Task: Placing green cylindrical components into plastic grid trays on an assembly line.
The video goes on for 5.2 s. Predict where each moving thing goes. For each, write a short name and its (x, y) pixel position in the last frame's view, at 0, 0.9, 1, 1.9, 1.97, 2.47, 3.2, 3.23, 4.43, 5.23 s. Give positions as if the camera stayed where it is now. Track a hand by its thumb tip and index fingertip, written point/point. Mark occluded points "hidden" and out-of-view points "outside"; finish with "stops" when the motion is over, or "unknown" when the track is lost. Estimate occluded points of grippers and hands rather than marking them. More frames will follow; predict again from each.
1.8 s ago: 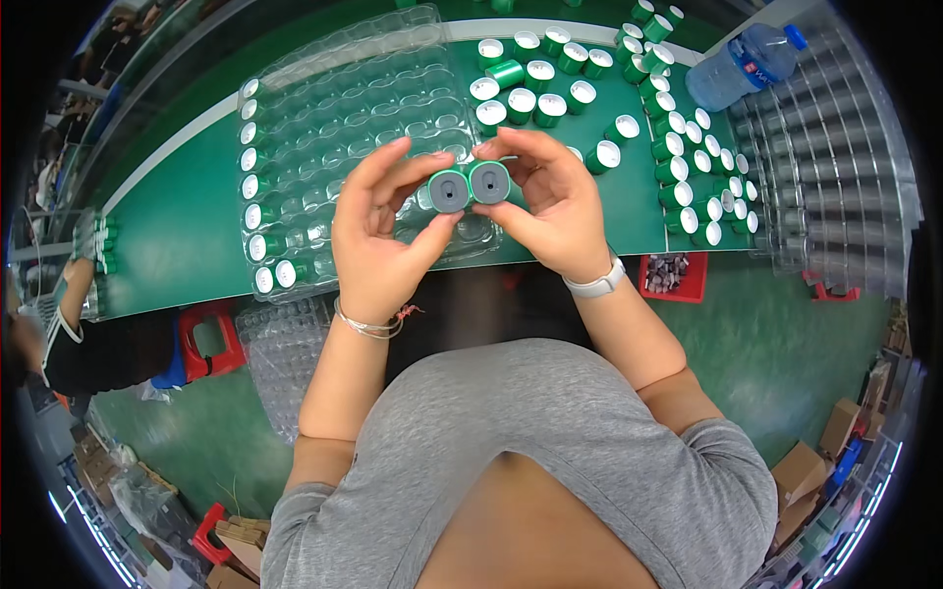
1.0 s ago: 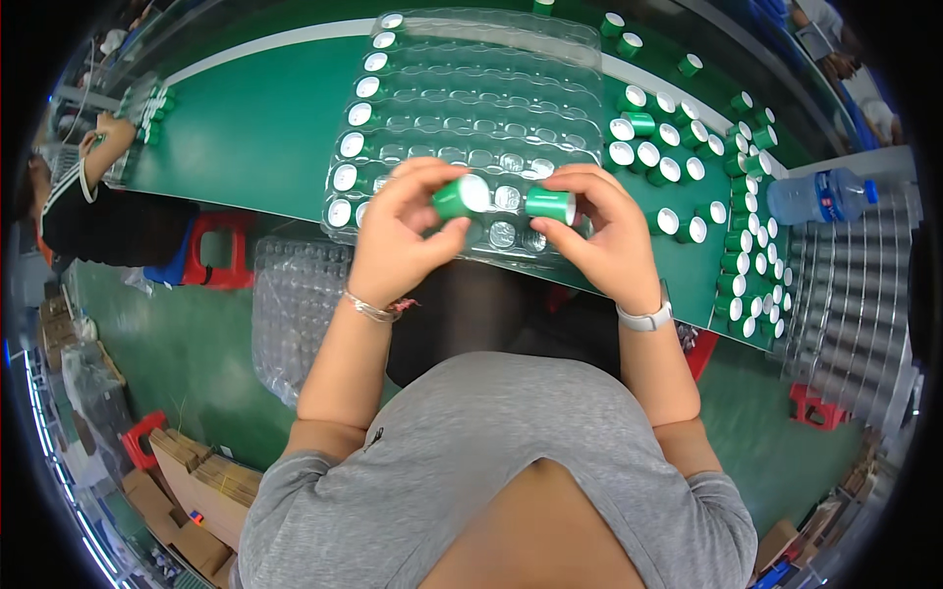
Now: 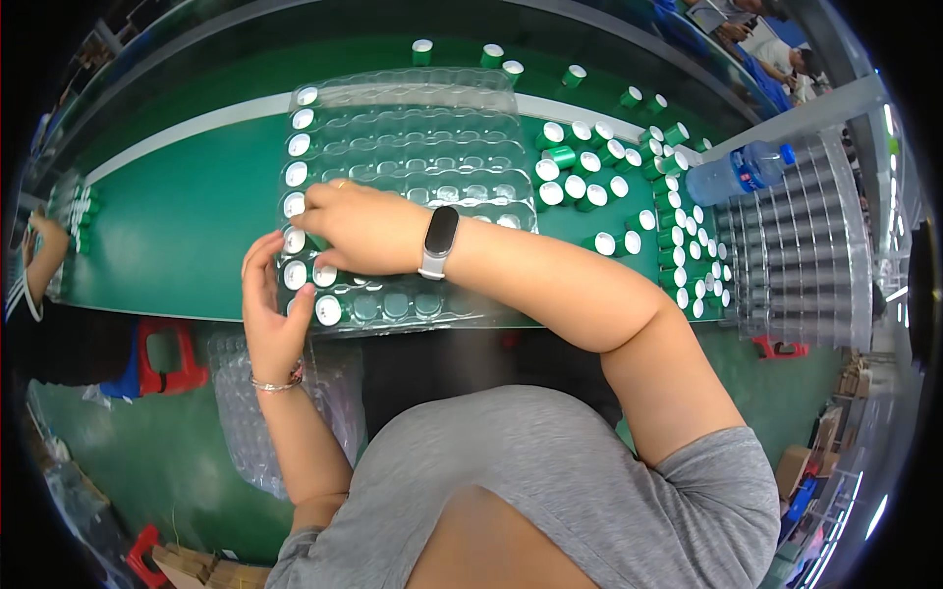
green cylinder with white cap: (421, 53) (421, 53) (421, 53) (418, 103) (424, 114) (434, 128) (472, 142) (475, 146) (483, 164) (487, 156)
green cylinder with white cap: (491, 57) (484, 42) (491, 45) (562, 82) (580, 101) (600, 108) (529, 159) (530, 160) (527, 171) (527, 160)
left hand: (306, 282)/(283, 240) (376, 66)/(369, 29) (387, 69)/(383, 32) (426, 116)/(425, 81) (433, 127)/(435, 93) (443, 142)/(442, 113) (451, 160)/(462, 108) (453, 164)/(465, 111) (466, 156)/(462, 147) (473, 180)/(485, 134)
right hand: (325, 261)/(298, 224) (468, 55)/(475, 31) (452, 56)/(459, 35) (548, 98)/(537, 74) (567, 119)/(556, 94) (586, 122)/(580, 98) (501, 187)/(511, 146) (501, 188)/(511, 147) (514, 175)/(506, 169) (507, 191)/(512, 143)

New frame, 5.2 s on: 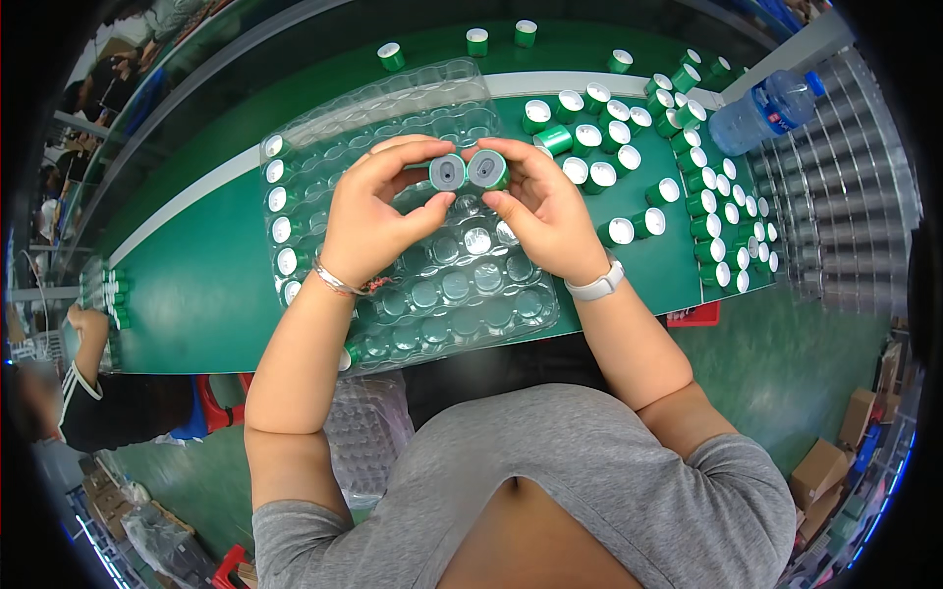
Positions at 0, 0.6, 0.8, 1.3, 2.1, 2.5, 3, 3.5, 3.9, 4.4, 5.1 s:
green cylinder with white cap: (448, 172) (455, 181) (459, 185) (457, 185) (462, 167) (445, 176) (445, 186) (445, 183) (417, 187) (301, 256) (313, 250)
green cylinder with white cap: (488, 169) (493, 178) (495, 180) (493, 183) (525, 169) (503, 173) (493, 184) (492, 181) (489, 177) (470, 190) (307, 211)
left hand: (446, 197)/(445, 143) (447, 208)/(456, 156) (446, 210)/(459, 161) (447, 207)/(458, 163) (448, 194)/(458, 141) (439, 202)/(453, 155) (439, 208)/(449, 165) (440, 207)/(446, 162) (410, 212)/(427, 167) (308, 270)/(303, 235) (252, 254)/(244, 228)
right hand: (489, 199)/(481, 142) (484, 204)/(471, 147) (485, 205)/(472, 149) (486, 206)/(472, 153) (515, 193)/(518, 149) (491, 197)/(495, 147) (485, 210)/(488, 160) (482, 206)/(485, 155) (477, 201)/(479, 154) (467, 211)/(465, 172) (318, 228)/(296, 200)

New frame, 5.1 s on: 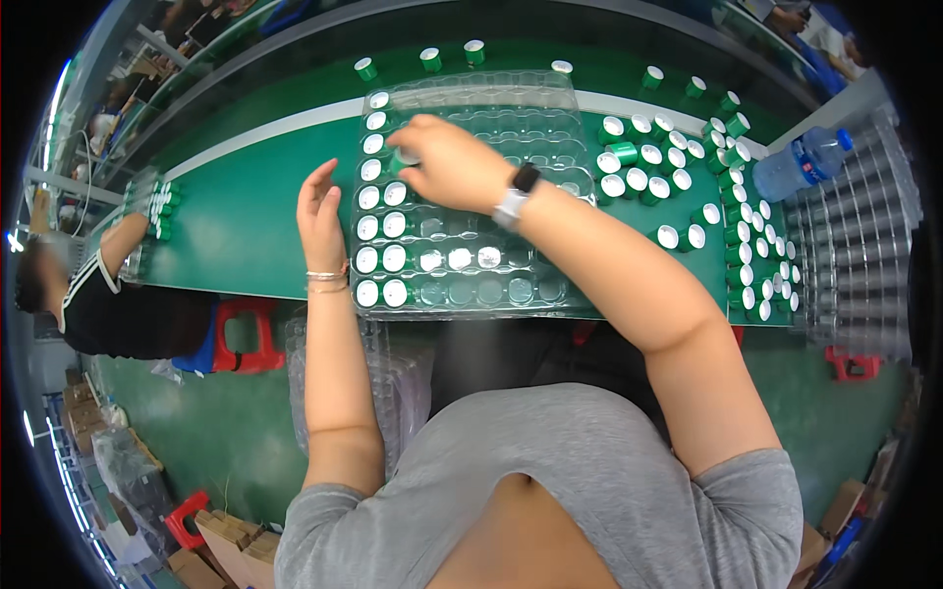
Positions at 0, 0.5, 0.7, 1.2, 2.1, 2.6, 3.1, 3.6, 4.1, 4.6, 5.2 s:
green cylinder with white cap: (663, 237) (663, 237) (663, 237) (663, 237) (608, 156) (614, 176) (624, 176) (616, 173) (625, 174) (627, 178) (598, 125)
green cylinder with white cap: (693, 237) (693, 237) (693, 237) (688, 240) (665, 177) (659, 189) (665, 191) (648, 190) (658, 181) (660, 185) (666, 181)
left hand: (334, 185)/(331, 162) (332, 185)/(336, 169) (333, 179)/(336, 164) (640, 253)/(665, 223) (605, 170)/(600, 129) (614, 198)/(612, 152) (612, 180)/(612, 152) (609, 163)/(602, 153) (621, 197)/(624, 146) (621, 200)/(626, 153) (587, 143)/(581, 98)
right hand: (410, 173)/(395, 144) (523, 180)/(524, 152) (668, 229)/(672, 197) (685, 256)/(681, 228) (652, 198)/(668, 171) (643, 212)/(658, 175) (652, 201)/(658, 177) (644, 188)/(645, 192) (645, 202)/(647, 161) (645, 203)/(649, 163) (654, 194)/(657, 160)

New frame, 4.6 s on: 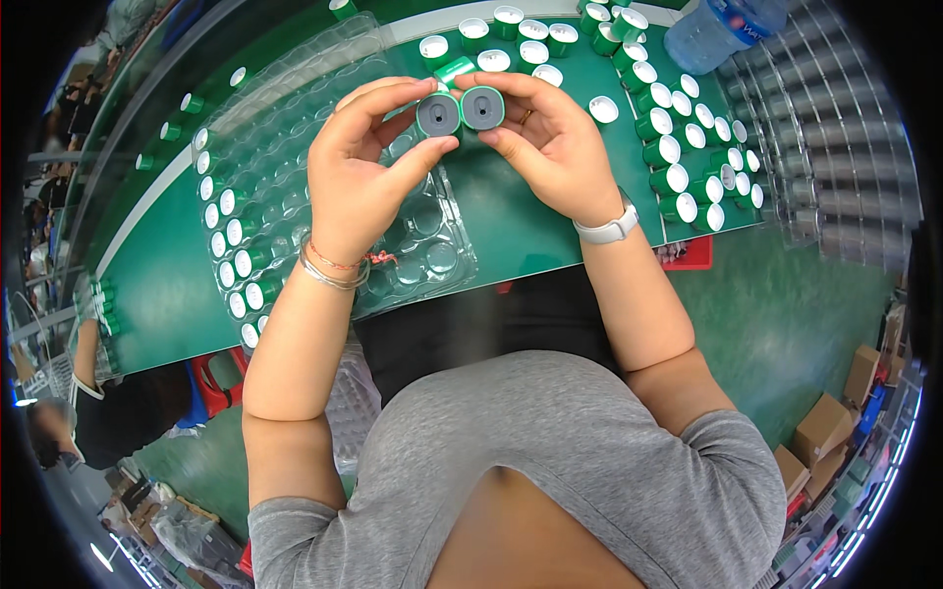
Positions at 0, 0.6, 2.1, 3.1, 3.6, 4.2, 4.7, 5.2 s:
green cylinder with white cap: (439, 115) (364, 72) (228, 173) stops
green cylinder with white cap: (482, 107) (499, 95) (226, 146) stops
green cylinder with white cap: (475, 107) (475, 107) (475, 107) (475, 107) (490, 96) (436, 101) (447, 116) (455, 112)
green cylinder with white cap: (513, 100) (513, 100) (513, 100) (515, 112) (529, 33) (526, 103) (505, 106) (516, 99)
left hand: (447, 144)/(427, 83) (350, 107)/(346, 47) (186, 194)/(187, 171) (409, 134)/(415, 82) (473, 120)/(479, 90) (448, 131)/(438, 77) (448, 152)/(456, 98) (456, 148)/(463, 91)
right hand: (487, 132)/(474, 79) (499, 115)/(494, 68) (226, 159)/(212, 140) (515, 129)/(502, 87) (511, 60)/(510, 23) (512, 102)/(494, 88) (478, 109)/(475, 107) (483, 91)/(484, 97)

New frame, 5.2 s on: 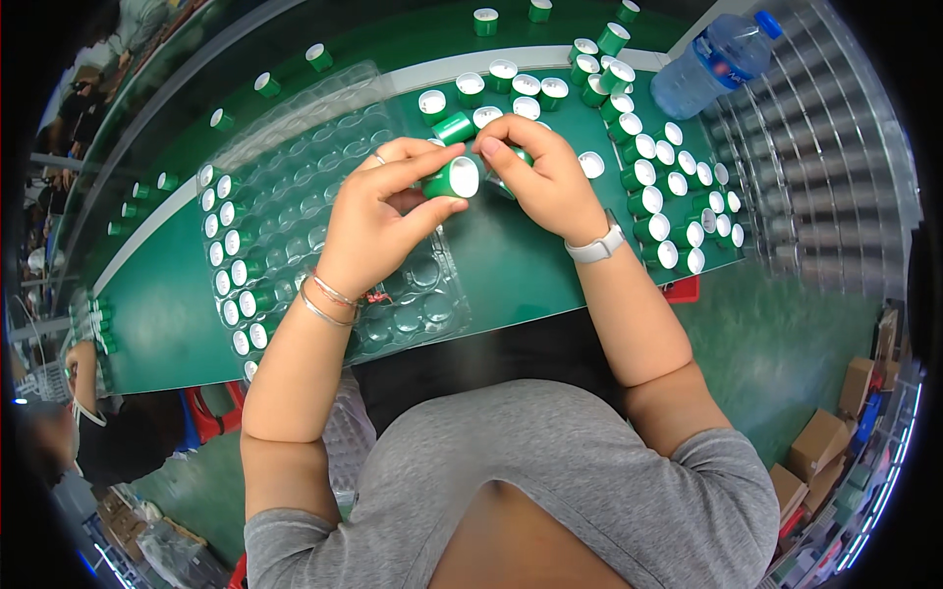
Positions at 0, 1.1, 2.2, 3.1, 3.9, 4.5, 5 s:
green cylinder with white cap: (452, 178) (453, 182) (454, 186) (456, 187) (455, 184) (438, 176) (434, 163)
green cylinder with white cap: (510, 168) (505, 190) (505, 192) (505, 195) (505, 199) (496, 168) (479, 153)
left hand: (452, 207)/(460, 151) (448, 207)/(464, 151) (448, 210)/(466, 157) (450, 210)/(467, 158) (447, 207)/(465, 155) (451, 203)/(446, 144) (444, 191)/(436, 135)
right hand: (478, 151)/(479, 156) (481, 184)/(477, 188) (478, 187)/(482, 195) (479, 187)/(481, 194) (480, 183)/(476, 195) (494, 148)/(481, 152) (482, 176)/(466, 129)

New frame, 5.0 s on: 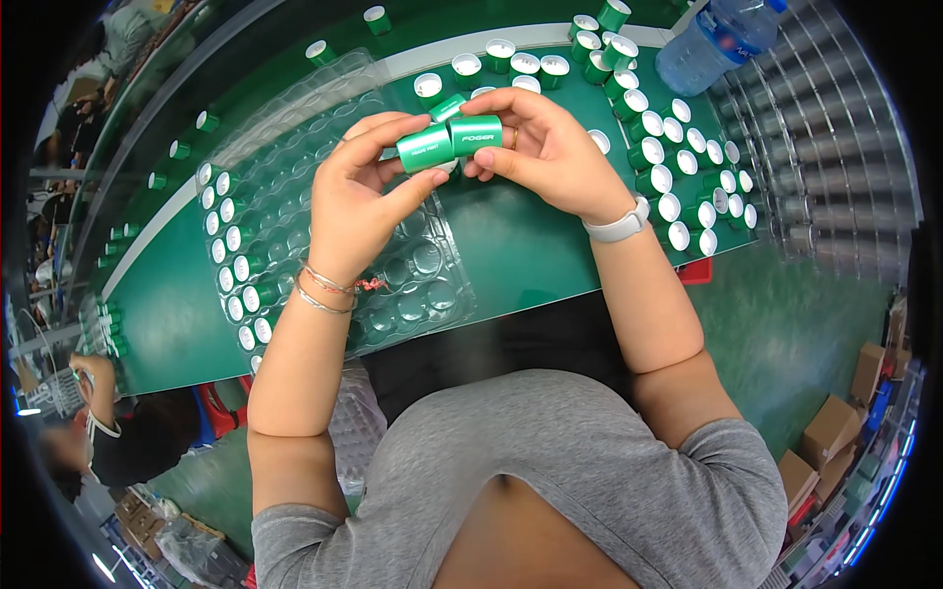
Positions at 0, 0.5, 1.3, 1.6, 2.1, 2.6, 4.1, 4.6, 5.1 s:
green cylinder with white cap: (426, 149) (428, 144) (424, 146) (425, 145) (422, 149) (426, 153) (234, 156) (220, 153) (227, 157)
green cylinder with white cap: (476, 135) (482, 132) (475, 140) (464, 146) (465, 139) (467, 142) (483, 130) (485, 131) (319, 329)
left hand: (441, 177)/(429, 119) (437, 171)/(421, 114) (424, 158)/(412, 130) (410, 131)/(409, 120) (447, 174)/(420, 122) (452, 179)/(425, 127) (240, 161)/(240, 134) (223, 161)/(207, 131) (237, 168)/(212, 147)
right hand: (479, 160)/(460, 112) (488, 154)/(475, 99) (481, 151)/(473, 122) (471, 140)/(472, 131) (474, 168)/(454, 117) (475, 168)/(454, 120) (478, 155)/(468, 108) (480, 157)/(472, 112) (328, 351)/(292, 321)

